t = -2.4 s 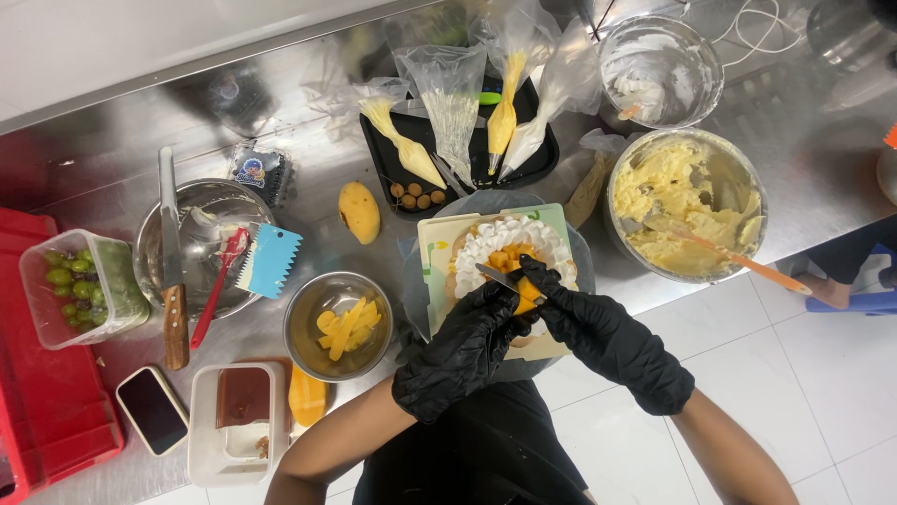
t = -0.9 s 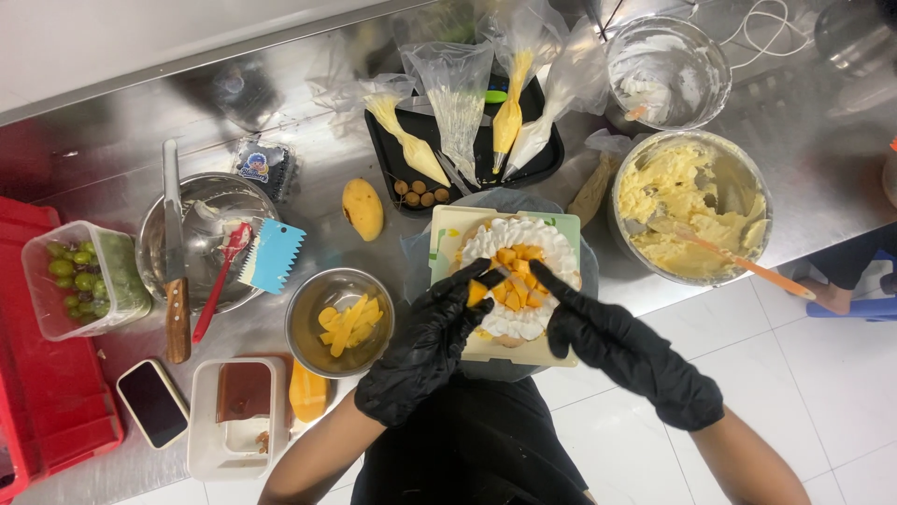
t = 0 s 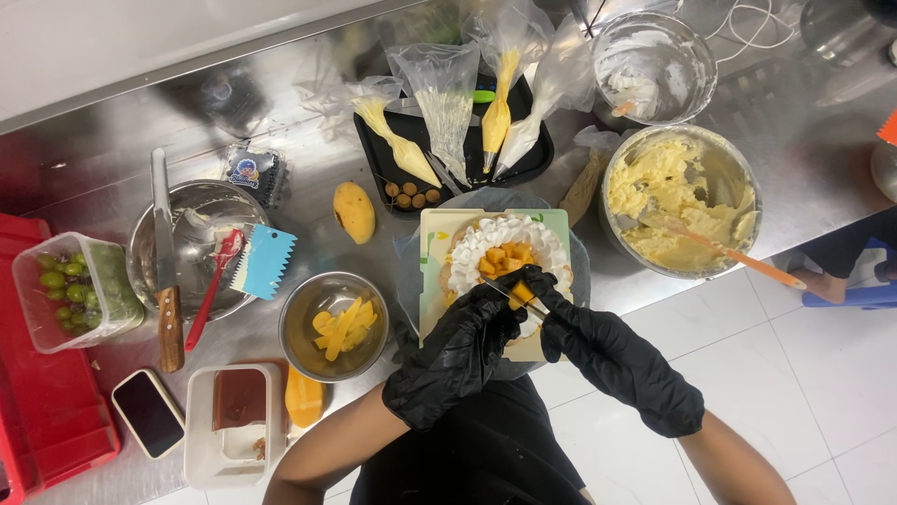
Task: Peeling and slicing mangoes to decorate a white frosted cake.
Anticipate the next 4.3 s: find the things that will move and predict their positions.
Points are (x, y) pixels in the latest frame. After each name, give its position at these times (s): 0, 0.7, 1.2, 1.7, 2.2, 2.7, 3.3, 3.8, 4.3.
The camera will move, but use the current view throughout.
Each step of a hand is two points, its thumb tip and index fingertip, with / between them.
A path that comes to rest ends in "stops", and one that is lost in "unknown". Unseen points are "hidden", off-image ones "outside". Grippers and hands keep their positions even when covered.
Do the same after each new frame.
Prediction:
small yellow-handled knife: (519, 299) (535, 270) (542, 251) (583, 229) (539, 236) (546, 235) (466, 365) (381, 331) (362, 349)
small mango piece: (520, 293) (538, 267) hidden hidden hidden hidden hidden hidden hidden
small steel bowl of mango slices: (334, 325) (334, 325) (334, 325) (334, 325) (334, 325) (334, 325) (334, 325) (334, 325) (317, 342)
left hand: (495, 294)/(514, 286) (529, 282)/(535, 266) (513, 268)/(516, 239) (516, 271)/(526, 238) (470, 239)/(474, 207) (350, 286)/(343, 250) (322, 337)/(317, 316) (345, 410)/(302, 378) (353, 392)/(287, 350)
right hand: (560, 337)/(540, 326) (557, 293)/(540, 251) (570, 270)/(546, 248) (605, 255)/(592, 246) (547, 269)/(560, 211) (555, 266)/(561, 208) (479, 392)/(463, 338) (391, 351)/(393, 313) (382, 380)/(380, 340)

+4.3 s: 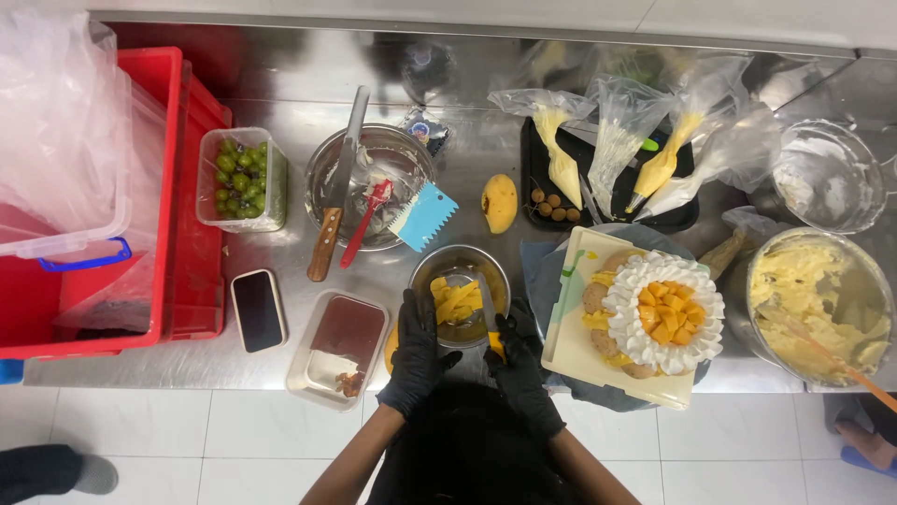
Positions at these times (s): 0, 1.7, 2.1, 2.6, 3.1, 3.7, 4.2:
small yellow-handled knife: (491, 317) (490, 273) stops
small steel bowl of mango slices: (458, 296) (491, 239) (491, 239) (491, 239) (491, 239) (491, 239) (466, 246)
black-handled scissors: (590, 203) hidden (540, 216) (541, 320) (514, 362) (520, 313) (512, 253)
small round brown longan: hidden hidden hidden hidden hidden (453, 252) (455, 290)
left hand: (456, 353)/(419, 293) (593, 192)/(592, 183) (520, 219)/(549, 219) (543, 194)/(547, 173) (561, 207)/(554, 202) (460, 264)/(456, 246) (441, 294)/(448, 279)
right hand: (486, 353)/(494, 316) (531, 462)/(504, 439) (546, 321)/(554, 294) (517, 343)/(519, 309) (524, 391)/(517, 375) (514, 350)/(501, 335) (508, 280)/(505, 276)

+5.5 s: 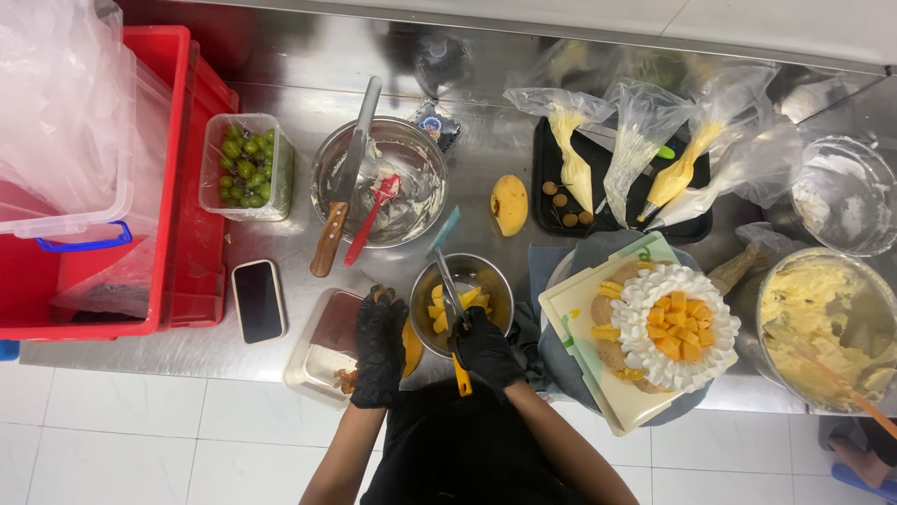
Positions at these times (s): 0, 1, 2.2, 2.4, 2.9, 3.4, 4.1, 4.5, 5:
small yellow-handled knife: (460, 368) (534, 262) stops
black-handled scissors: (453, 295) (499, 310) (531, 222) (530, 220) (550, 178) (449, 181) (622, 278) (641, 349) (563, 360)
blue serrated cake scraper: (444, 230) (444, 230) (465, 237) (467, 229) (447, 197) (379, 154) (368, 151) stops
small round brown longan: (381, 295) (399, 275) hidden hidden hidden hidden hidden hidden hidden
left hand: (383, 307)/(380, 291) (410, 285)/(406, 258) (448, 257)/(443, 236) (446, 254)/(444, 243) (439, 222)/(440, 230) (375, 179)/(384, 175) (537, 395)/(542, 380) (538, 393)/(537, 378) (507, 359)/(521, 347)
right hand: (453, 338)/(467, 320) (495, 325)/(500, 321) (534, 233)/(517, 222) (542, 227)/(523, 215) (564, 205)/(562, 186) (447, 206)/(452, 186) (625, 319)/(610, 285) (653, 371)/(620, 358) (577, 395)/(563, 377)

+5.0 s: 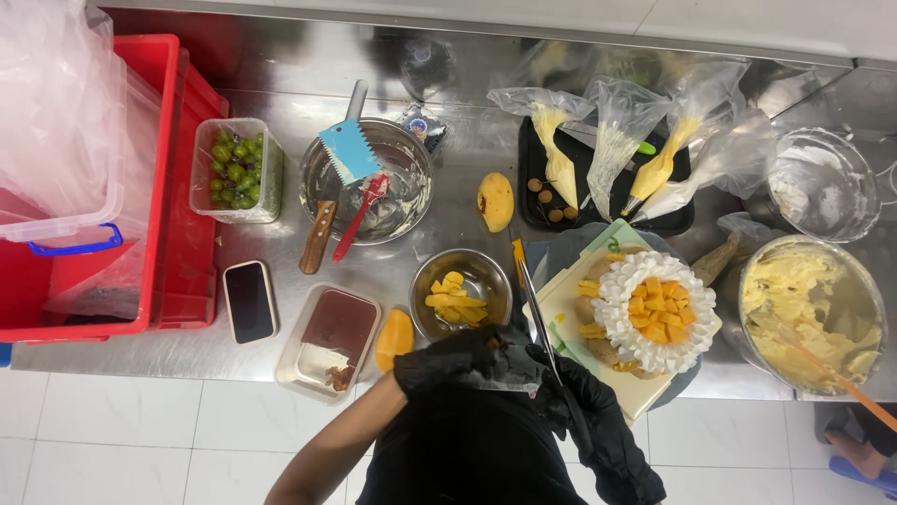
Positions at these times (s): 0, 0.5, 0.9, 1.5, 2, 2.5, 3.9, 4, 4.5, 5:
black-handled scissors: (548, 351) (510, 362) (508, 364) (504, 370) (498, 357) (495, 357) (504, 359) (505, 362) stops
small round brown longan: hidden (456, 297) (454, 300) (449, 297) (447, 290) (448, 295) (451, 290) (451, 288) (451, 273) (454, 283)
left hand: (494, 353)/(508, 341) (460, 316)/(456, 281) (463, 315)/(459, 283) (462, 312)/(459, 282) (454, 306)/(449, 281) (453, 309)/(454, 282) (454, 308)/(458, 278) (453, 305)/(456, 277) (444, 282)/(454, 266) (439, 295)/(461, 271)
right hand: (562, 384)/(548, 368) (521, 416)/(519, 371) (523, 415)/(522, 391) (525, 386)/(512, 377) (503, 394)/(506, 367) (498, 390)/(499, 358) (510, 396)/(509, 384) (516, 400)/(511, 386) (518, 405)/(513, 401) (515, 406)/(509, 387)

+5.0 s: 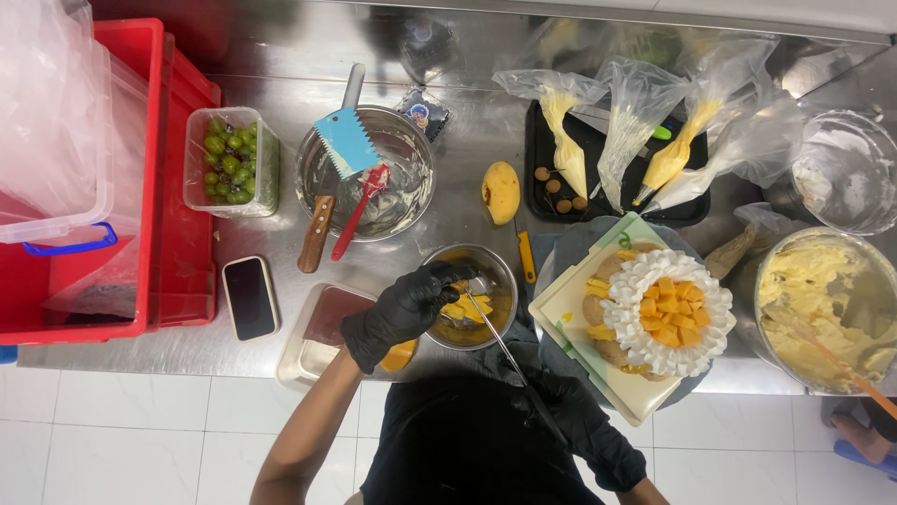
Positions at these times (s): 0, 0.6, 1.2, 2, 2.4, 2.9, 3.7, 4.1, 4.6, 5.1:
left hand: (443, 297)/(465, 273) (461, 316)/(475, 283) (456, 285)/(467, 263) (466, 294)/(480, 279) (457, 276)/(473, 263) (460, 281)/(473, 266) (456, 282)/(471, 264) (453, 285)/(471, 272) (464, 309)/(480, 271) (453, 283)/(467, 265)
right hand: (521, 407)/(515, 387) (513, 400)/(507, 389) (519, 399)/(512, 386) (530, 381)/(513, 371) (521, 400)/(516, 379) (510, 397)/(510, 367) (515, 398)/(516, 366) (524, 397)/(523, 364) (524, 391)/(518, 363) (530, 403)/(522, 391)

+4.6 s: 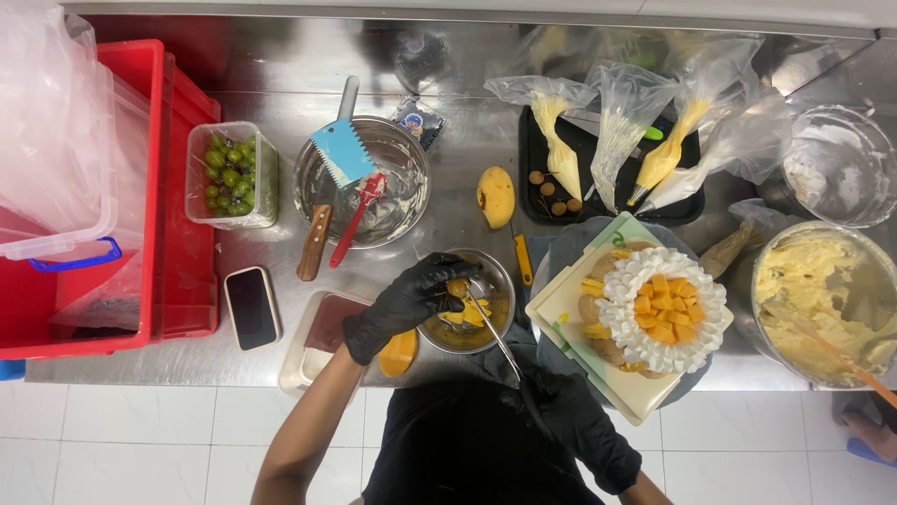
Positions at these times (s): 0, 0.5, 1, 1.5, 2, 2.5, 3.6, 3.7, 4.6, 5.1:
small round brown longan: (457, 288) (453, 283) (455, 286) (456, 292) (456, 296) (458, 305) (455, 313) stops
left hand: (460, 311)/(475, 273) (448, 286)/(463, 267) (452, 295)/(464, 272) (451, 298)/(465, 279) (449, 290)/(465, 287) (455, 299)/(469, 292) (455, 310)/(469, 301) (455, 313)/(468, 298) (454, 313)/(467, 302) (446, 296)/(463, 298)
right hand: (523, 391)/(516, 364) (530, 404)/(521, 392) (526, 406)/(519, 381) (513, 397)/(519, 387) (531, 399)/(526, 386) (541, 403)/(541, 380) (541, 398)/(544, 379) (544, 398)/(549, 385) (542, 390)/(531, 386) (543, 400)/(538, 383)

